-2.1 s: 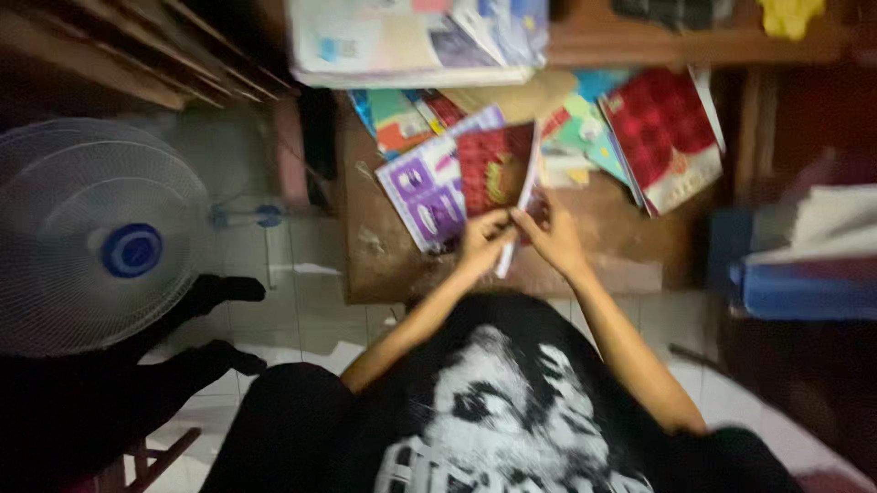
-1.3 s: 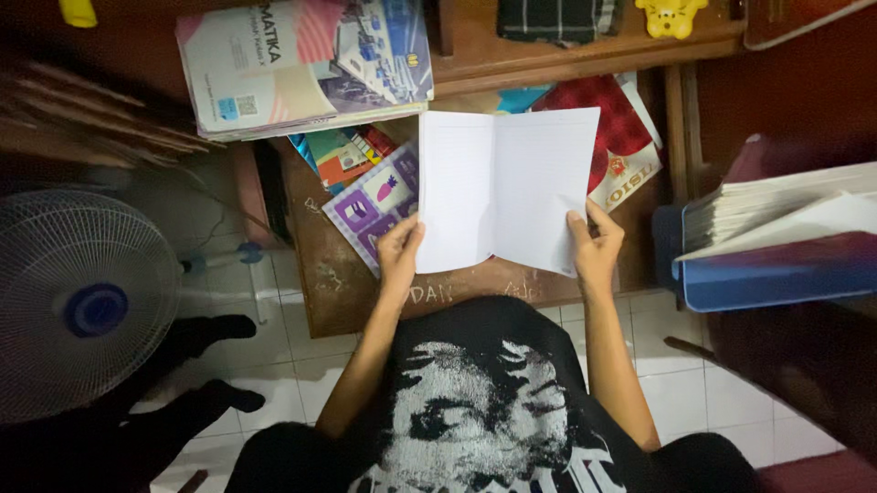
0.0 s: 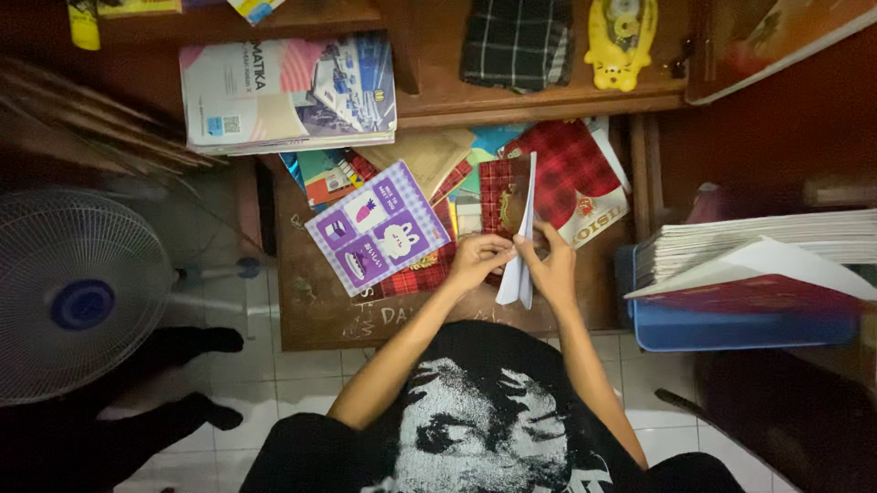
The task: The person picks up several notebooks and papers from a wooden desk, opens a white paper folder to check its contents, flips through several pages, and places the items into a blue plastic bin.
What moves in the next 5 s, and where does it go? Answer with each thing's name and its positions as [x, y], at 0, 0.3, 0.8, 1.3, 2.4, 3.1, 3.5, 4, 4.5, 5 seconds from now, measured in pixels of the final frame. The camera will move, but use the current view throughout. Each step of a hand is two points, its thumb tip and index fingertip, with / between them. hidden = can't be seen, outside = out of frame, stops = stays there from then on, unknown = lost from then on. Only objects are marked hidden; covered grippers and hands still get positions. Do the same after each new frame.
red plaid Big Boss Campus notebook: [510, 223] [522, 230] [492, 228] [483, 236] [536, 305] [546, 308] [528, 295] [521, 278] [529, 289] [493, 223]
left hand: [512, 256]/[512, 249] [510, 254]/[511, 247] [429, 239]/[434, 224] [401, 240]/[408, 231] [515, 299]/[518, 287] [514, 321]/[518, 300] [504, 311]/[508, 289] [496, 284]/[502, 284] [500, 294]/[504, 292] [472, 246]/[478, 244]
right hand: [518, 241]/[530, 224] [529, 244]/[533, 230] [542, 248]/[546, 225] [525, 249]/[529, 241] [543, 323]/[543, 318] [547, 320]/[543, 315] [530, 300]/[530, 293] [532, 289]/[535, 280] [539, 294]/[539, 290] [514, 235]/[514, 225]

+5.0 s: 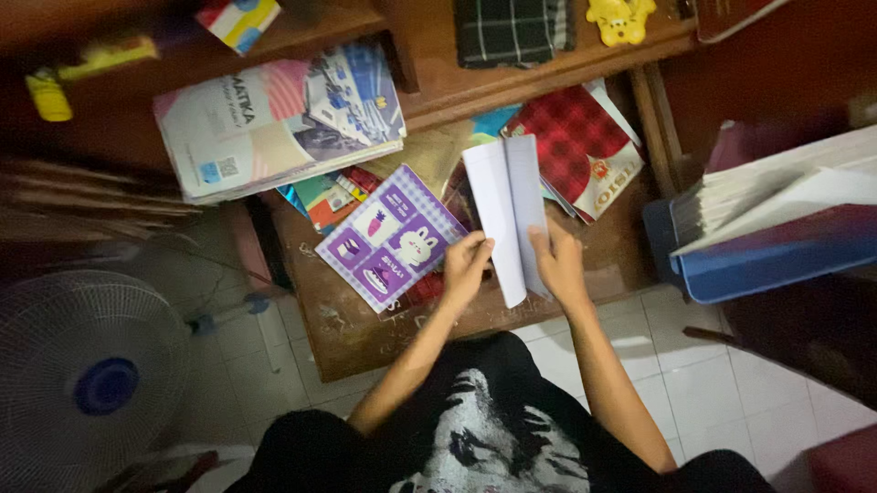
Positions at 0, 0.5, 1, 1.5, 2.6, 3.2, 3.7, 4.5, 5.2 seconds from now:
red plaid Big Boss Campus notebook: [508, 219] [489, 220] [493, 224] [512, 228] [534, 232] [556, 244] [530, 231] [488, 202] [488, 202]
red plaid Vision notebook: [788, 222] [788, 222] [788, 222] [788, 222] [788, 222] [788, 222] [788, 222] [788, 222] [806, 255]
left hand: [490, 245]/[495, 241] [488, 240]/[492, 239] [488, 237]/[489, 235] [502, 246]/[505, 239] [464, 247]/[468, 245] [517, 253]/[491, 216] [485, 249]/[482, 235] [593, 233]/[583, 194] [825, 286]/[829, 269]
right hand: [535, 230]/[532, 218] [492, 253]/[511, 213] [503, 256]/[514, 213] [504, 224]/[516, 197] [593, 258]/[589, 247] [582, 274]/[575, 254] [572, 260]/[574, 236] [716, 303]/[722, 282] [764, 317]/[816, 289]

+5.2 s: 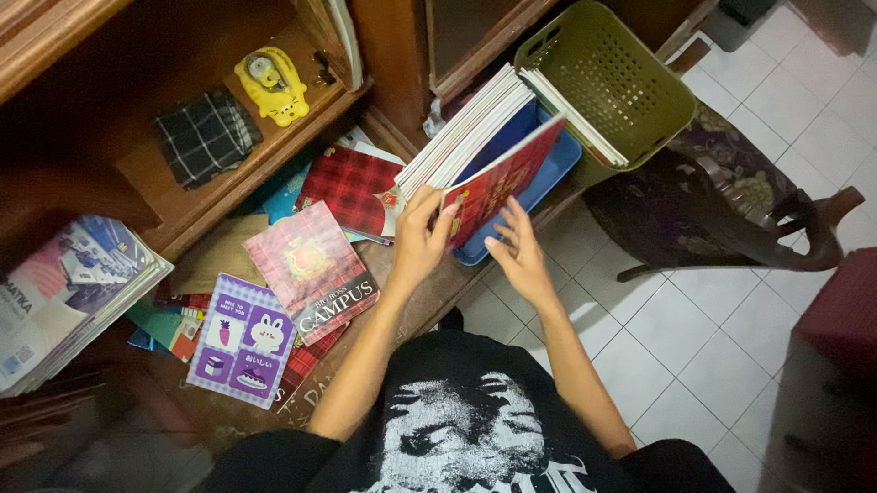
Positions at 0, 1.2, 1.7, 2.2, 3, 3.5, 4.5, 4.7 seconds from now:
red plaid Big Boss Campus notebook: [311, 268] [311, 268] [312, 275] [329, 274] [297, 288] [299, 301] [293, 292] [293, 294]
left hand: [453, 206]/[452, 193] [374, 258]/[361, 242] [293, 317]/[263, 315] [309, 313]/[293, 302] [270, 339]/[248, 327] [291, 327]/[274, 320] [213, 394]/[226, 380] [212, 390]/[227, 377]
right hand: [490, 241]/[513, 199] [397, 273]/[406, 227] [362, 300]/[365, 277] [350, 277]/[355, 263] [308, 301]/[306, 298] [309, 326]/[305, 320] [364, 252]/[359, 240] [359, 252]/[356, 240]

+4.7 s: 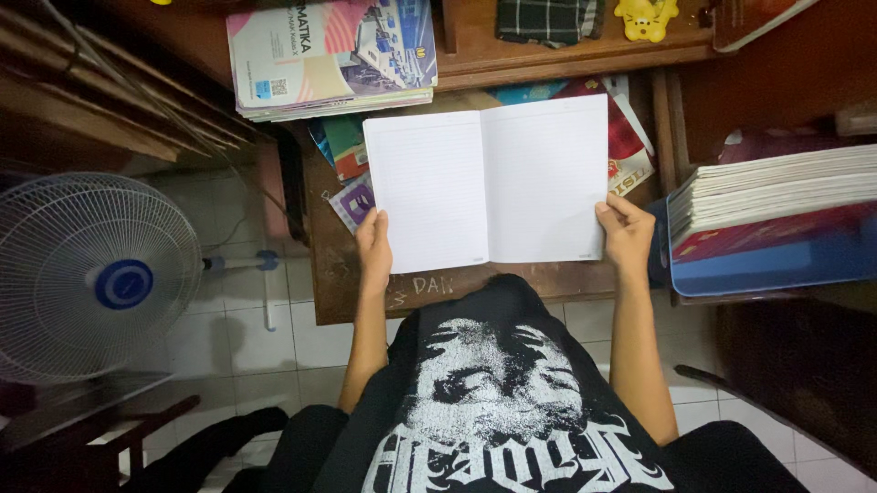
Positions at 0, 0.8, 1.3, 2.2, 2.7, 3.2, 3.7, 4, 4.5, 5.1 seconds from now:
red plaid Big Boss Campus notebook: [488, 185] [486, 208] [480, 202] [475, 212] [460, 220] [458, 214] [461, 183] [459, 193] [444, 193] [463, 186]
left hand: [384, 211]/[396, 209] [477, 227]/[480, 210] [488, 231]/[479, 210] [422, 228]/[420, 224] [393, 232]/[389, 228] [423, 227]/[420, 220] [481, 265]/[481, 231] [437, 213]/[434, 193] [406, 198]/[403, 190] [439, 228]/[430, 189]
right hand: [597, 205]/[600, 192] [505, 240]/[505, 227] [492, 244]/[501, 225] [514, 247]/[516, 238] [524, 254]/[524, 240] [499, 244]/[503, 230] [498, 218]/[490, 216] [485, 231]/[486, 211] [488, 223]/[489, 207] [500, 223]/[503, 199]

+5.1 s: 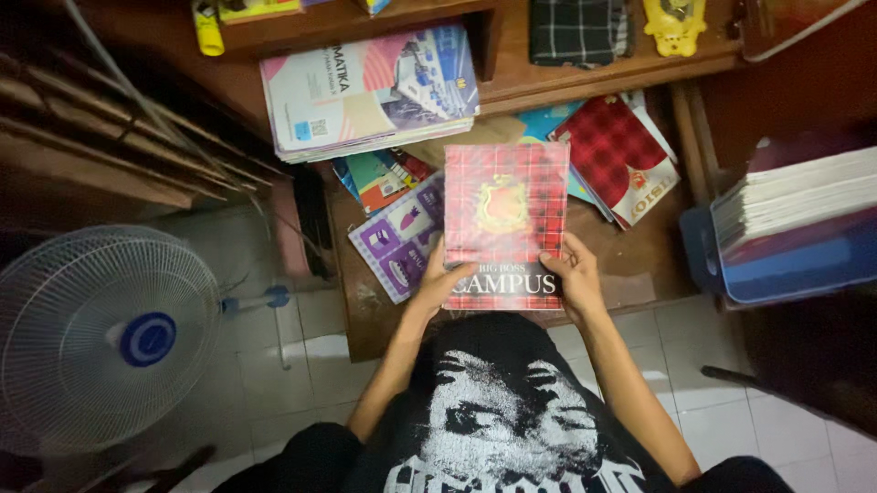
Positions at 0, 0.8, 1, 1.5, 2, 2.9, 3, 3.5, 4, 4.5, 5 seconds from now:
red plaid Big Boss Campus notebook: [504, 225] [542, 188] [541, 190] [561, 223] [633, 254] [648, 238] [646, 241] [640, 237] [655, 241] [619, 226] [585, 237]
left hand: [477, 265]/[463, 226] [524, 247]/[526, 204] [543, 268]/[535, 215] [528, 220]/[495, 196] [576, 229]/[583, 216] [581, 210]/[590, 199] [580, 207]/[584, 195] [565, 218]/[574, 204] [586, 231]/[594, 220] [597, 216]/[611, 208] [566, 235]/[571, 224]
right hand: [541, 257]/[541, 233] [535, 220]/[522, 207] [541, 219]/[536, 216] [592, 227]/[584, 221] [659, 275]/[665, 264] [677, 286]/[712, 265] [679, 285]/[714, 263] [679, 282]/[716, 258] [694, 269]/[730, 255] [641, 251]/[656, 227] [591, 257]/[595, 231]

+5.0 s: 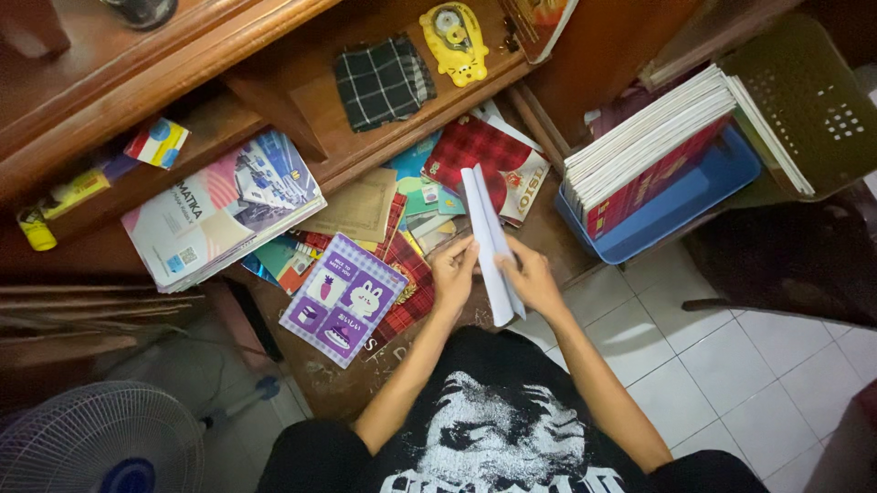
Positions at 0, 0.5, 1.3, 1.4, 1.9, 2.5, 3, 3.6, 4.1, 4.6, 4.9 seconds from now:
red plaid Big Boss Campus notebook: [491, 244] [494, 234] [503, 249] [501, 249] [565, 242] [704, 272] [654, 210] [639, 186] stops
left hand: [476, 247]/[479, 235] [396, 234]/[405, 229] [479, 248]/[489, 241] [485, 252]/[490, 242] [616, 285]/[629, 270] [697, 366]/[735, 301] [659, 284]/[666, 248] [582, 234]/[594, 216] [439, 250]/[423, 228] [379, 288]/[339, 282] [395, 301]/[341, 286]
right hand: [501, 260]/[498, 235] [581, 247]/[577, 231] [542, 264]/[532, 252] [544, 266]/[532, 249] [603, 315]/[610, 286] [743, 315]/[764, 290] [682, 265]/[695, 241] [600, 259]/[602, 246] [474, 259]/[473, 251] [383, 269]/[388, 257] [370, 274]/[370, 260]

